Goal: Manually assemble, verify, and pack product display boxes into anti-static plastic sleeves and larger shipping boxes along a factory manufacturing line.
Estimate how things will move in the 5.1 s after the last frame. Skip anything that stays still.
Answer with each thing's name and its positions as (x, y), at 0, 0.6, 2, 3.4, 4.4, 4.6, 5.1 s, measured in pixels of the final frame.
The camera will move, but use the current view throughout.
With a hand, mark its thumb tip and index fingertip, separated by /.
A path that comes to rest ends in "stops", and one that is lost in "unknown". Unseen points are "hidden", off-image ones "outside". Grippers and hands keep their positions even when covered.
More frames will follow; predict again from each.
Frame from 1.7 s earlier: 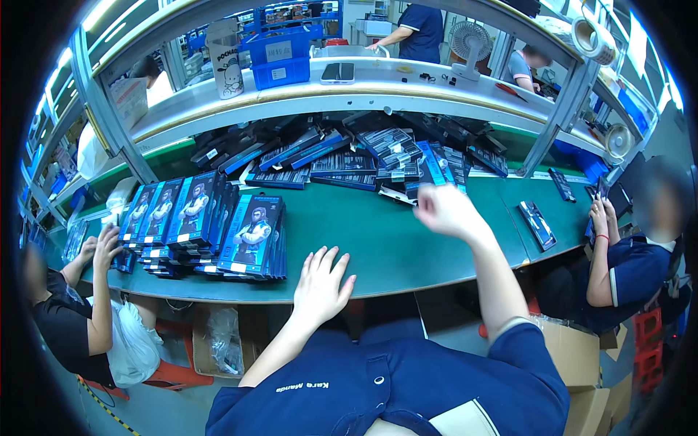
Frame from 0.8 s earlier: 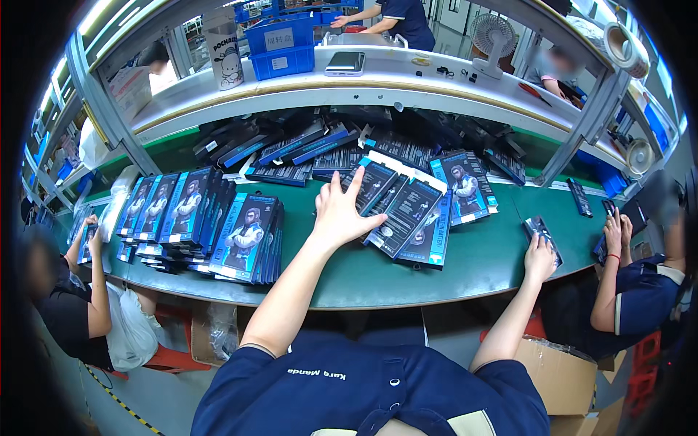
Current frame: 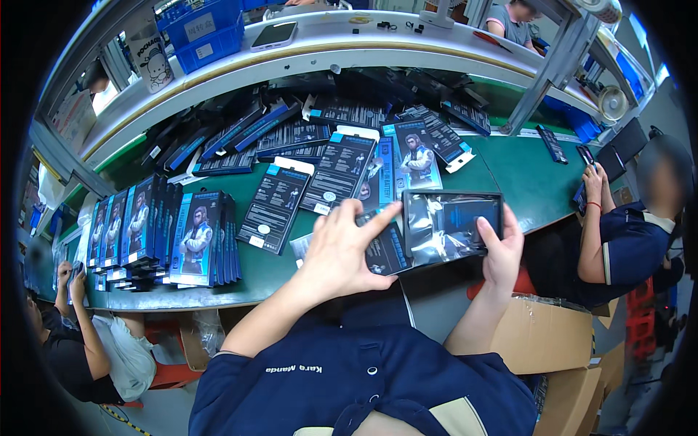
blue and black display box: (365, 249) (330, 269) (325, 236) (186, 230) stops
black tray in plastic sleeve: (452, 227) (413, 223) hidden hidden hidden hidden hidden
blue and black display box: (339, 171) (339, 171) (339, 171) (339, 171) (368, 148) (371, 139) (369, 145)
blue and black display box: (275, 204) (275, 204) (275, 204) (276, 198) (342, 130) (342, 120) (342, 120)
blue and black display box: (416, 158) (416, 158) (416, 158) (416, 158) (415, 174) (426, 183) (426, 183)
left hand: (386, 279)/(394, 205) (357, 293)/(331, 196) (309, 237)/(294, 234) (299, 237)/(271, 205) (362, 195)/(353, 151) (377, 191)/(365, 151) (404, 221)/(410, 193)
right hand: (484, 219)/(493, 199) (460, 203)/(484, 152) (343, 220)/(357, 207) (371, 217)/(385, 179) (429, 189)/(438, 185) (479, 173)/(489, 167) (488, 191)/(519, 178)

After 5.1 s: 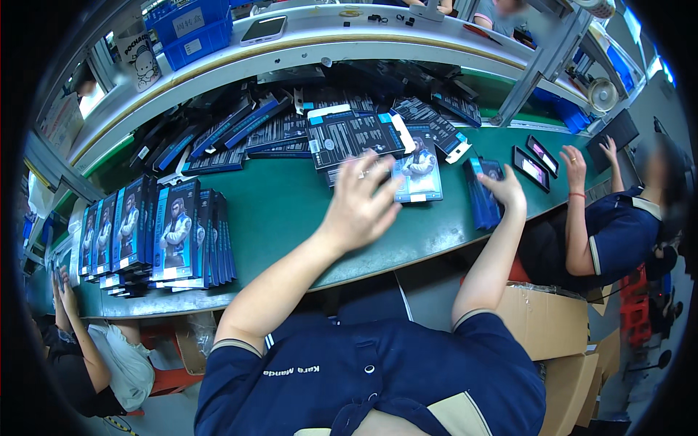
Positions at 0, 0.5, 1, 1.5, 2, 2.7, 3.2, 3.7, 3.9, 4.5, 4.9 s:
blue and black display box: (358, 138) (358, 138) (358, 138) (358, 138) (358, 138) (358, 138) (351, 137) (359, 143) (351, 141) (356, 158) (400, 184)
blue and black display box: (418, 171) (418, 171) (418, 171) (418, 171) (418, 171) (416, 170) (402, 166) (399, 167) (396, 150) stops
small bundle of display boxes: (484, 193) (477, 240) (224, 211) (169, 221) (128, 232) (116, 241) stops
stacked display boxes: (150, 240) (150, 240) (150, 240) (144, 251) (122, 249) (116, 252) stops
left hand: (396, 212)/(401, 184) (462, 277)/(459, 222) (282, 253)/(272, 236) (258, 222)/(230, 211) (200, 227)/(188, 221) (342, 192)/(329, 139) (338, 178)/(332, 155) (337, 180)/(341, 163) (338, 179)/(340, 163) (346, 198)/(349, 189) (377, 235)/(379, 229)
right hand: (478, 180)/(508, 166) (495, 222)/(506, 201) (218, 174)/(220, 169) (267, 192)/(266, 181) (283, 238)/(272, 214) (424, 188)/(451, 185) (416, 195)/(426, 182) (414, 201)/(422, 195) (409, 200)/(415, 193) (382, 220)/(390, 219) (428, 192)/(417, 185)

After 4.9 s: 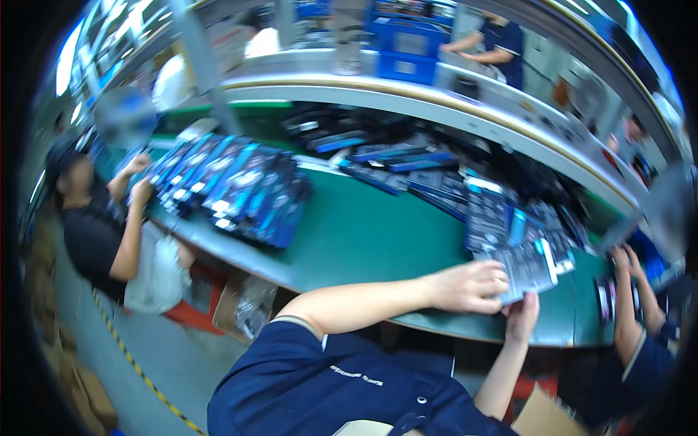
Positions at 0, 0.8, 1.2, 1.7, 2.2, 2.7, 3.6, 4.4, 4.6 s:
blue and black display box: (515, 272) (516, 282) (516, 289) (498, 310) (453, 316) (457, 315) (481, 301) (483, 281) (468, 282)
black tray in plastic sleeve: hidden hidden hidden hidden (606, 300) (588, 290) (541, 287) hidden hidden
left hand: (485, 306)/(490, 302) (489, 307)/(520, 268) (483, 313)/(520, 288) (482, 331)/(507, 326) (427, 334)/(464, 303) (429, 342)/(455, 303) (458, 335)/(484, 250) (464, 294)/(438, 258) (451, 267)/(432, 238)
right hand: (530, 289)/(522, 279) (507, 285)/(508, 272) (516, 276)/(507, 263) (517, 279)/(506, 269) (556, 302)/(555, 299) (585, 298)/(587, 309) (550, 300)/(584, 274) (480, 275)/(483, 262) (473, 275)/(484, 266)

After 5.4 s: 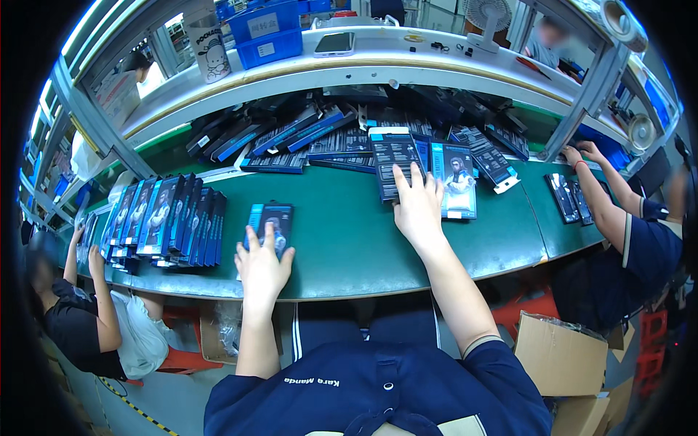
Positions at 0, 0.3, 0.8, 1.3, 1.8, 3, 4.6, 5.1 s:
blue and black display box: (397, 163) (332, 228) (365, 250) (339, 261) (355, 277) (360, 276) (251, 227) (244, 238)
blue and black display box: (423, 158) (423, 158) (423, 158) (423, 158) (423, 158) (423, 158) (388, 211) (362, 265)
black tray in plastic sleeve: (562, 197) (562, 197) (562, 197) (545, 227) (542, 234) (433, 234) hidden hidden
left hand: (292, 252)/(269, 222) (336, 222)/(338, 207) (339, 260)/(355, 238) (376, 304)/(366, 255) (378, 291)/(379, 264) (395, 296)/(374, 207) (275, 256)/(254, 215) (354, 266)/(356, 239)
right hand: (397, 203)/(399, 164) (382, 253)/(361, 233) (545, 197)/(563, 192) (550, 237)/(568, 246) (552, 245)/(582, 238) (438, 245)/(444, 185) (378, 253)/(377, 220) (517, 239)/(524, 244)

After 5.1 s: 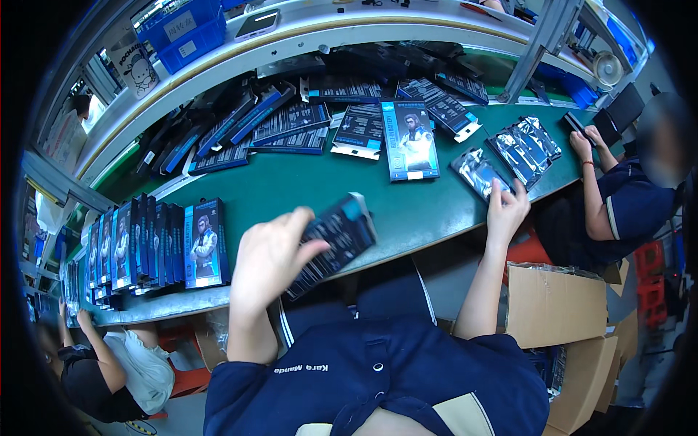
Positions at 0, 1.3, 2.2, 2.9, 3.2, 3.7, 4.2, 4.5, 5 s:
blue and black display box: (324, 246) (328, 258) (314, 217) (311, 217) (316, 238) (197, 247) stops
blue and black display box: (410, 140) (410, 140) (410, 140) (410, 140) (410, 140) (353, 195) (329, 238) (332, 233) (332, 242)
black tray in plastic sleeve: (481, 177) (394, 223) (260, 225) hidden hidden hidden hidden hidden hidden
black tray in plastic sleeve: (516, 157) (516, 157) (516, 157) (516, 157) (516, 157) (516, 157) (502, 184) (470, 182) (428, 169)
left hand: (318, 248)/(314, 218) (359, 288)/(323, 215) (375, 246)/(265, 176) (296, 205)/(277, 199) (343, 285)/(320, 204) (298, 239)/(266, 200) (324, 246)/(328, 204) (370, 250)/(358, 194) (370, 271)/(327, 178)
right hand: (492, 186)/(501, 190) (428, 197)/(435, 164) (345, 237)/(341, 209) (330, 200)/(353, 184) (327, 186)/(335, 164) (388, 196)/(402, 181) (514, 191)/(533, 195) (490, 182)/(516, 160) (450, 173)/(474, 140)

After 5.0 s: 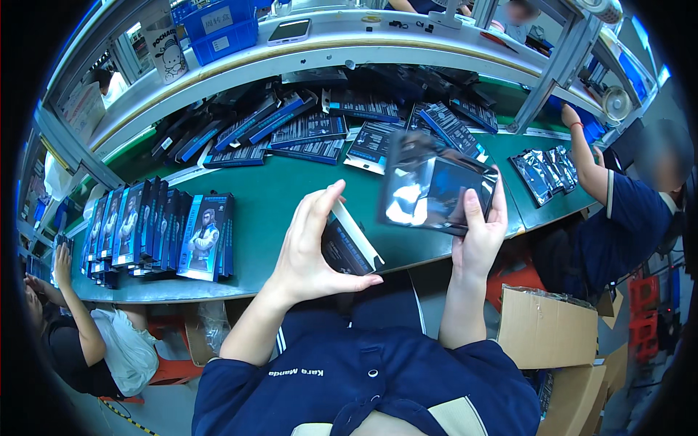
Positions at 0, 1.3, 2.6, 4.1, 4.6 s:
blue and black display box: (347, 242) (334, 220) (194, 233) stops
blue and black display box: (372, 147) (372, 147) (360, 262) (348, 244) (347, 220)
black tray in plastic sleeve: (533, 177) (533, 177) (475, 199) (406, 208) hidden
left hand: (373, 278)/(344, 185) (316, 208)/(295, 204) (375, 292)/(391, 245) (374, 266)/(343, 166) (389, 254)/(292, 181)
right hand: (456, 194)/(481, 165) (348, 205)/(366, 197) (484, 218)/(496, 217) (428, 207)/(436, 134) (357, 217)/(339, 184)

